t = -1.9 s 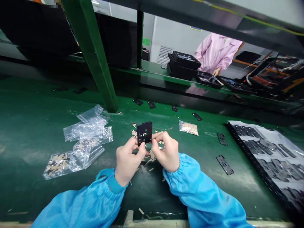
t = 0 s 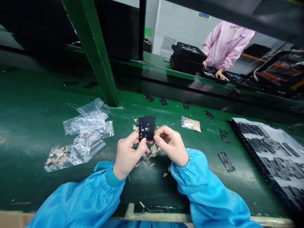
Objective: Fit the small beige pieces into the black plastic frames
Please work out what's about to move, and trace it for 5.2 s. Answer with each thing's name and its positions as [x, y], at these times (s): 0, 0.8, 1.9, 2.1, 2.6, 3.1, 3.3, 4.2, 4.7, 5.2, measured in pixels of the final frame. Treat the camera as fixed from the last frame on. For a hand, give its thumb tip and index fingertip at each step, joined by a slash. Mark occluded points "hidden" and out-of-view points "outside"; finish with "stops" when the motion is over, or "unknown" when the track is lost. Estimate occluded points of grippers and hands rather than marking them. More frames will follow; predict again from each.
black plastic frame: [147, 128] [149, 128] [154, 132] [155, 133] [158, 131] [152, 127] [152, 127] [150, 130] [155, 134] [161, 103]
left hand: [145, 139]/[146, 144] [144, 138]/[145, 143] [146, 141]/[146, 144] [146, 140]/[146, 144] [150, 139]/[151, 143] [150, 140]/[144, 157] [150, 140]/[147, 155] [148, 142]/[150, 145] [150, 145]/[151, 149] [148, 134]/[148, 128]
right hand: [154, 137]/[157, 140] [154, 139]/[157, 141] [153, 147]/[158, 149] [152, 148]/[161, 148] [156, 140]/[159, 146] [155, 138]/[156, 141] [155, 138]/[155, 141] [157, 144]/[162, 153] [145, 154]/[158, 158] [160, 112]/[161, 115]

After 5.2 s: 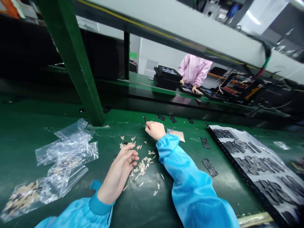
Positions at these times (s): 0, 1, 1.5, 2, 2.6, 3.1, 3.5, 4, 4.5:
black plastic frame: [145, 120] [153, 126] stops
black plastic frame: [172, 119] [131, 142] [149, 164] [153, 164] [126, 143] [122, 142] [122, 142] [117, 141] [114, 140]
left hand: [134, 151]/[134, 145] [132, 147]/[132, 140] [131, 149]/[133, 146] [143, 165]/[147, 158] [125, 144]/[127, 145] [123, 143]/[124, 140] [124, 144]/[124, 142] [120, 143]/[121, 140] [120, 142]/[121, 141]
right hand: [146, 127]/[147, 129] [139, 136]/[139, 139] [149, 149]/[150, 153] [156, 169]/[156, 160] [147, 172]/[141, 169] [154, 175]/[148, 175] [155, 176]/[148, 172] [146, 152]/[141, 148] [138, 155]/[138, 156]

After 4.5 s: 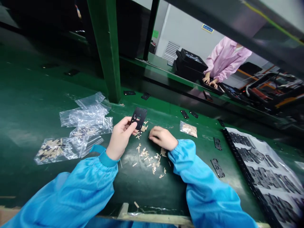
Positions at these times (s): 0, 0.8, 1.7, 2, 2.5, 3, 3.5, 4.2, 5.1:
black plastic frame: [138, 118] [138, 121] [149, 134] [149, 135] [151, 133] [151, 133] [150, 133] [154, 133] [147, 132]
left hand: [138, 123]/[138, 121] [136, 125]/[139, 125] [148, 138]/[148, 142] [148, 139]/[148, 144] [149, 138]/[149, 142] [148, 138]/[149, 143] [146, 136]/[146, 141] [150, 136]/[151, 135] [147, 141]/[148, 134]
right hand: [150, 139]/[149, 140] [147, 129]/[147, 129] [151, 138]/[151, 141] [154, 138]/[150, 141] [154, 139]/[153, 139] [153, 139]/[153, 141] [158, 137]/[156, 142] [160, 137]/[158, 139] [157, 140]/[157, 144]

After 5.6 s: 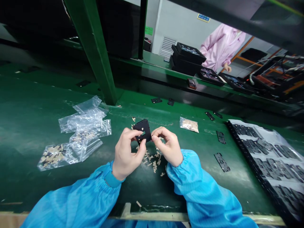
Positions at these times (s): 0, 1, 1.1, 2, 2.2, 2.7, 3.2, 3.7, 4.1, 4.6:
black plastic frame: [142, 132] [144, 131] [145, 131] [149, 134] [149, 134] [148, 134] [150, 135] [149, 134] [150, 117] [171, 104]
black plastic frame: [156, 100] [156, 100] [156, 100] [156, 100] [156, 100] [156, 100] [156, 100] [156, 100] [156, 100] [179, 106]
left hand: [143, 141]/[142, 133] [144, 141]/[141, 131] [143, 140]/[139, 128] [146, 140]/[138, 120] [148, 139]/[140, 119] [149, 140]/[145, 125] [148, 141]/[147, 127] [148, 140]/[140, 121] [146, 134]/[130, 116] [145, 133]/[143, 127]
right hand: [153, 137]/[155, 141] [155, 138]/[156, 142] [155, 139]/[156, 142] [155, 138]/[155, 145] [153, 143]/[155, 150] [153, 143]/[155, 148] [146, 151]/[150, 146] [153, 145]/[158, 153] [153, 124]/[155, 128] [176, 105]/[179, 103]

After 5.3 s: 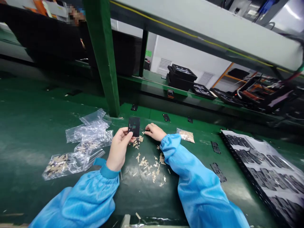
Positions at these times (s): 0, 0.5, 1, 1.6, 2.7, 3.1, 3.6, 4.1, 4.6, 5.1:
black plastic frame: [134, 127] [131, 130] [142, 139] [151, 139] [150, 140] [152, 139] [150, 141] [154, 145] [146, 136] [147, 137]
small beige piece: [143, 132] [144, 132] [147, 142] hidden [147, 145] [148, 145] [144, 142] [148, 148] hidden hidden
left hand: [134, 132]/[133, 130] [132, 132]/[132, 131] [144, 144]/[145, 146] [145, 145]/[147, 148] [144, 146]/[145, 150] [144, 145]/[146, 150] [142, 141]/[141, 148] [147, 146]/[146, 151] [143, 146]/[137, 129] [143, 149]/[137, 133]
right hand: [145, 131]/[146, 131] [144, 131]/[145, 129] [149, 141]/[150, 140] [147, 145]/[148, 148] [154, 145]/[153, 148] [150, 146]/[150, 148] [151, 147]/[153, 151] [153, 146]/[150, 149] [153, 144]/[155, 147] [152, 145]/[154, 149]

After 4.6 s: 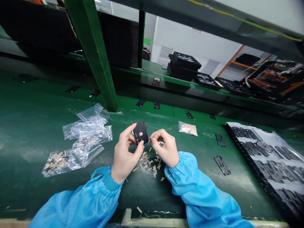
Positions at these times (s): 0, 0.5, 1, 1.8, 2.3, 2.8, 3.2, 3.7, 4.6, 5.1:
black plastic frame: [141, 133] [141, 135] [142, 135] [142, 135] [142, 134] [142, 134] [142, 133] [142, 135] [143, 137] [146, 139]
left hand: [142, 142]/[134, 124] [142, 145]/[135, 128] [142, 145]/[135, 129] [143, 144]/[135, 127] [143, 144]/[135, 126] [143, 143]/[135, 124] [143, 142]/[135, 124] [143, 141]/[134, 121] [146, 142]/[139, 122] [147, 144]/[146, 127]
right hand: [153, 139]/[155, 142] [152, 141]/[153, 145] [151, 140]/[153, 144] [152, 141]/[154, 144] [152, 141]/[154, 145] [153, 142]/[154, 145] [153, 142]/[154, 145] [152, 144]/[154, 148] [150, 144]/[152, 149] [151, 145]/[152, 151]

